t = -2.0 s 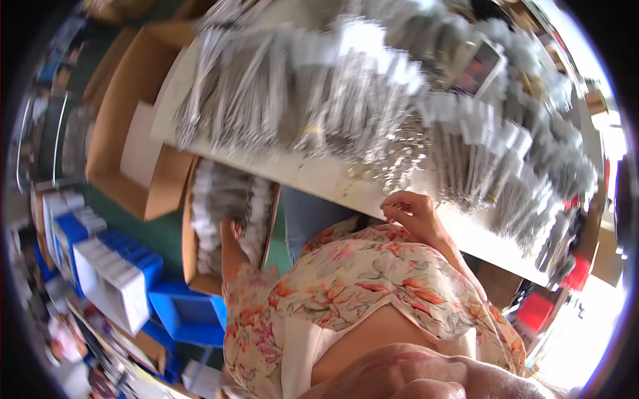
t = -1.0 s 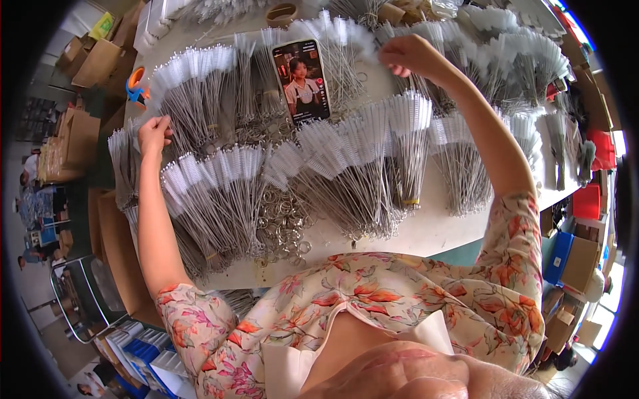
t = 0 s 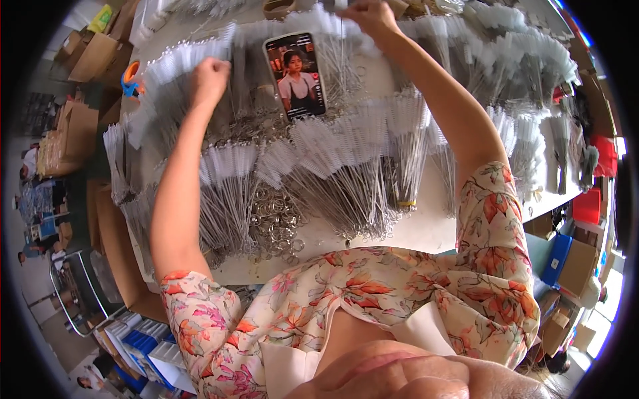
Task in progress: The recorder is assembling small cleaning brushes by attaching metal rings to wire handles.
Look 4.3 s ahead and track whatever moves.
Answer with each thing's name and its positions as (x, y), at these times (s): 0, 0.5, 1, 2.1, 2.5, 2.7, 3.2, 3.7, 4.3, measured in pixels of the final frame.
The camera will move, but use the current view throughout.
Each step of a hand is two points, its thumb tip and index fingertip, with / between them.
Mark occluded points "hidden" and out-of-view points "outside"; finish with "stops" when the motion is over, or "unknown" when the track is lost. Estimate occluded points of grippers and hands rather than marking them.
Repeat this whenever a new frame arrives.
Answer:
bunch of white-bristled wire brushes: hidden (114, 175) (120, 250) (246, 314) (307, 268) (338, 295) (432, 239) (329, 278) (318, 302)
small metal ring: hidden hidden hidden hidden hidden hidden hidden (284, 239) (292, 252)
left hand: (225, 65)/(220, 69) (123, 193)/(139, 173) (135, 263)/(143, 247) (276, 227)/(272, 222) (301, 267)/(256, 245) (322, 301)/(308, 255) (301, 247)/(297, 244) (281, 243)/(283, 238) (284, 254)/(284, 240)
right hand: (343, 13)/(350, 14) (405, 47)/(411, 44) (469, 38)/(470, 35) (302, 227)/(288, 214) (316, 242)/(313, 241) (311, 275)/(311, 268) (389, 235)/(387, 234) (316, 257)/(313, 249) (300, 278)/(298, 272)

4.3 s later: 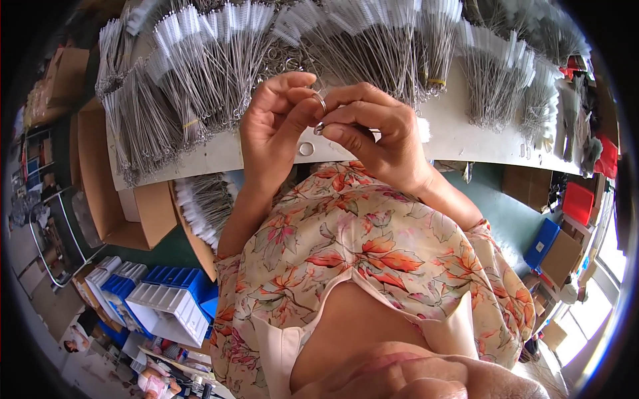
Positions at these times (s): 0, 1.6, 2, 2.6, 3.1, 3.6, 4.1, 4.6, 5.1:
bunch of white-bristled wire brushes: (379, 131) (357, 120) (352, 122) (401, 134) (391, 133) stops
small metal ring: (318, 103) (319, 116) (313, 116) (331, 135) (326, 146) stops
small bunch of wire brushes: hidden hidden hidden hidden hidden hidden (190, 26) (112, 119) (107, 119)
small bunch of wire brushes: hidden hidden hidden hidden hidden hidden outside (520, 79) (487, 47)
left hand: (308, 100)/(309, 83) (309, 124)/(314, 99) (299, 123)/(303, 99) (295, 138)/(298, 124) (307, 112)/(305, 107) (241, 39)/(231, 46) (212, 24)/(206, 32) (128, 125)/(127, 128) (120, 131)/(122, 130)
right hand: (328, 133)/(326, 125) (334, 117)/(329, 119) (326, 120)/(322, 118) (350, 143)/(345, 137) (332, 90)/(335, 84) (321, 53)/(323, 51) (398, 1)/(389, 18) (516, 82)/(512, 80) (482, 62)/(484, 62)

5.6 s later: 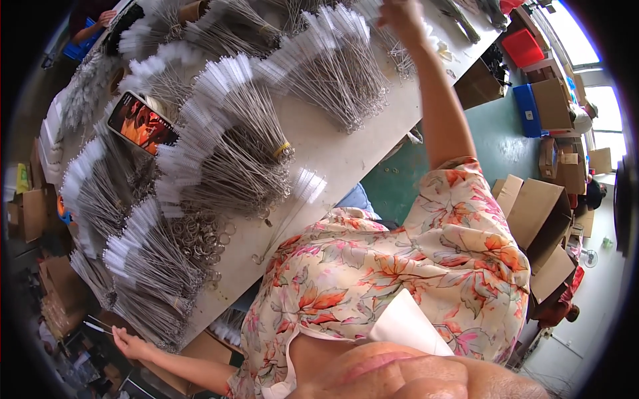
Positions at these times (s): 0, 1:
small bunch of wire brushes: (103, 328) (126, 288)
small bunch of wire brushes: (389, 10) (208, 32)
left hand: (118, 330)/(113, 326) (161, 276)/(151, 258)
right hand: outside (222, 83)/(194, 87)

